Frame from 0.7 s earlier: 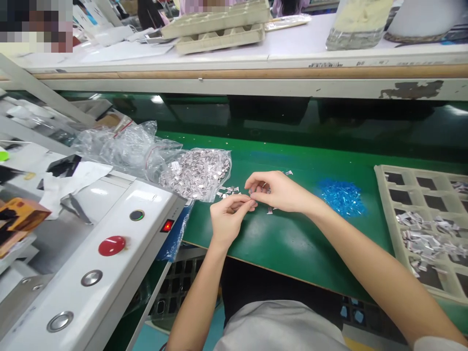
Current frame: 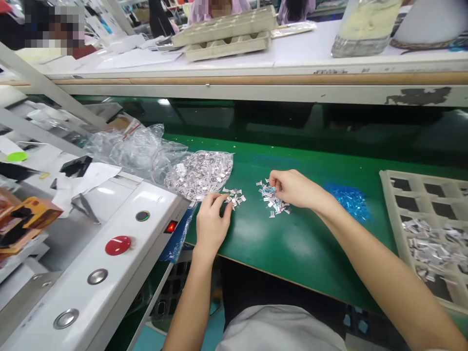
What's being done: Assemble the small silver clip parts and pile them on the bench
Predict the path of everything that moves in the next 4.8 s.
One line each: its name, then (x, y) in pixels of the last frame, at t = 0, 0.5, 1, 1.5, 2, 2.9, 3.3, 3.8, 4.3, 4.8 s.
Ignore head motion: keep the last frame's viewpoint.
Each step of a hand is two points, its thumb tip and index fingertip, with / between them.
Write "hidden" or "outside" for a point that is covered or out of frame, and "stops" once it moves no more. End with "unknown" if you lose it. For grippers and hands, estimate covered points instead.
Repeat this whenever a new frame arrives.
small silver clip: hidden hidden (233, 208) (238, 204) (238, 201) (250, 206) (251, 205) (270, 195) hidden hidden
small silver clip: hidden hidden hidden hidden hidden hidden hidden hidden (243, 199) (253, 212)
left hand: (230, 202)/(232, 197) (232, 207)/(235, 205) (231, 210)/(235, 210) (236, 206)/(241, 202) (236, 204)/(240, 200) (251, 208)/(242, 205) (252, 209)/(242, 207) (240, 201)/(241, 194) (242, 202)/(243, 203) (254, 213)/(251, 212)
right hand: (282, 193)/(275, 191) (302, 162)/(297, 161) (298, 162)/(296, 162) (297, 161)/(297, 161) (303, 163)/(299, 164) (256, 199)/(255, 205) (255, 199)/(248, 200) (276, 195)/(271, 196) (304, 160)/(298, 158) (298, 162)/(295, 164)

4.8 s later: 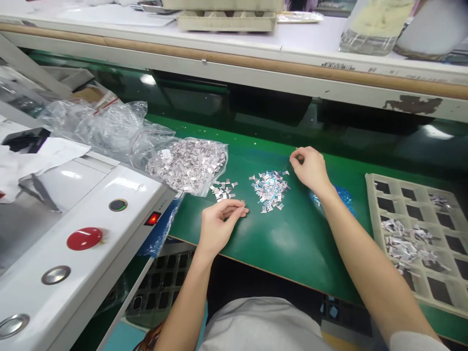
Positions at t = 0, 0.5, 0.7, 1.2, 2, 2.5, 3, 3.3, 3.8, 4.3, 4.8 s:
small silver clip: hidden hidden hidden hidden (236, 184) (250, 208) (246, 200) (241, 196) (242, 199) (258, 192) hidden
left hand: (246, 207)/(242, 206) (241, 205)/(234, 205) (241, 206)/(234, 205) (241, 207)/(234, 206) (235, 187)/(238, 188) (252, 209)/(247, 209) (247, 205)/(244, 200) (243, 200)/(240, 199) (243, 201)/(240, 201) (230, 184)/(232, 184) (227, 182)/(228, 184)
right hand: (293, 159)/(289, 160) (241, 198)/(237, 203) (242, 199)/(238, 204) (241, 200)/(235, 201) (280, 168)/(273, 168) (291, 160)/(286, 160) (252, 190)/(249, 195) (245, 191)/(244, 195) (244, 195)/(239, 197) (262, 191)/(257, 190) (289, 158)/(285, 154)

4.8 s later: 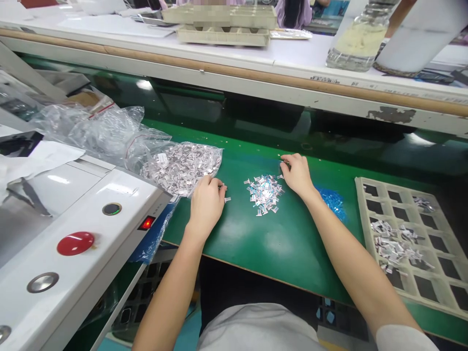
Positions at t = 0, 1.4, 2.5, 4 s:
small silver clip: hidden (232, 201) (261, 180) hidden
left hand: (223, 186)/(224, 187) (237, 201)/(231, 200) (219, 185)/(222, 185) (238, 203)/(236, 201)
right hand: (283, 163)/(280, 158) (236, 196)/(232, 202) (267, 183)/(263, 180) (241, 196)/(238, 201)

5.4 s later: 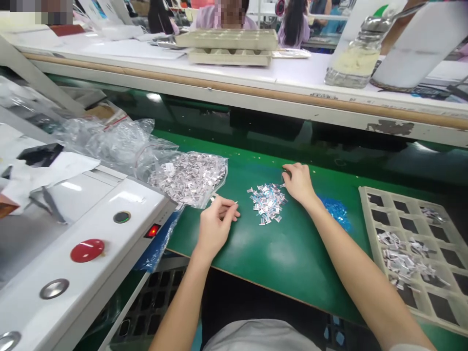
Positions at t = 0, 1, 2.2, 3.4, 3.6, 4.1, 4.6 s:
left hand: (236, 207)/(235, 208) (245, 212)/(244, 211) (242, 212)/(241, 212) (225, 208)/(227, 208) (220, 208)/(225, 209) (211, 213)/(217, 209) (212, 214)/(215, 213)

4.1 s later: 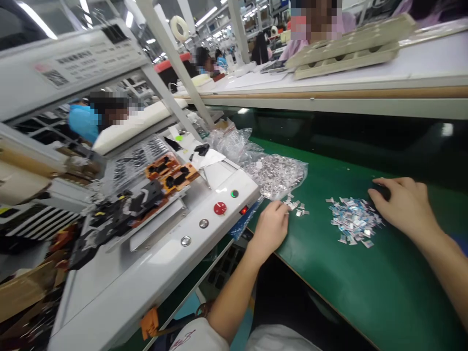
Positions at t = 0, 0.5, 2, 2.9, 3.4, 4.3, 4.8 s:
left hand: (286, 214)/(293, 212) (287, 215)/(290, 216) (318, 226)/(308, 218) (301, 210)/(303, 214) (302, 213)/(304, 218) (309, 207)/(310, 209) (328, 226)/(323, 220)
right hand: (371, 188)/(372, 183) (372, 190)/(370, 186) (321, 217)/(315, 221) (383, 190)/(375, 188) (378, 192)/(372, 187) (381, 191)/(376, 192) (388, 190)/(379, 189)

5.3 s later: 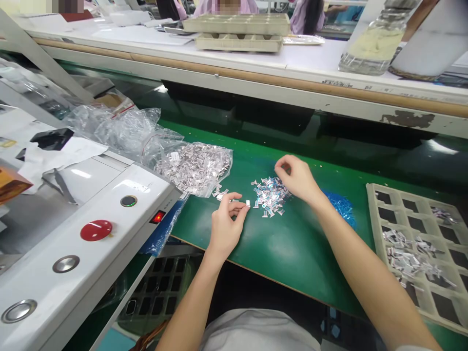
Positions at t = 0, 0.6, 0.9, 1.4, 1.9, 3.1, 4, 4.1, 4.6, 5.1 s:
small silver clip: (248, 203) (246, 204) (247, 202) (261, 197) hidden hidden hidden hidden hidden hidden
small silver clip: hidden hidden hidden hidden (235, 201) (240, 205) (258, 197) (261, 198) hidden hidden
small silver clip: hidden hidden hidden hidden hidden hidden hidden hidden (229, 197) (249, 207)
left hand: (248, 207)/(242, 198) (246, 206)/(237, 200) (247, 207)/(238, 202) (232, 205)/(235, 198) (234, 203)/(235, 203) (243, 209)/(233, 208) (225, 196)/(226, 192) (223, 193)/(225, 191) (228, 196)/(230, 196) (251, 211)/(247, 211)
right hand: (278, 170)/(276, 172) (251, 199)/(249, 203) (250, 199)/(244, 199) (264, 198)/(258, 197) (288, 166)/(283, 163) (245, 200)/(240, 205) (265, 198)/(256, 196) (267, 195)/(259, 192) (286, 166)/(282, 161) (287, 164)/(283, 166)

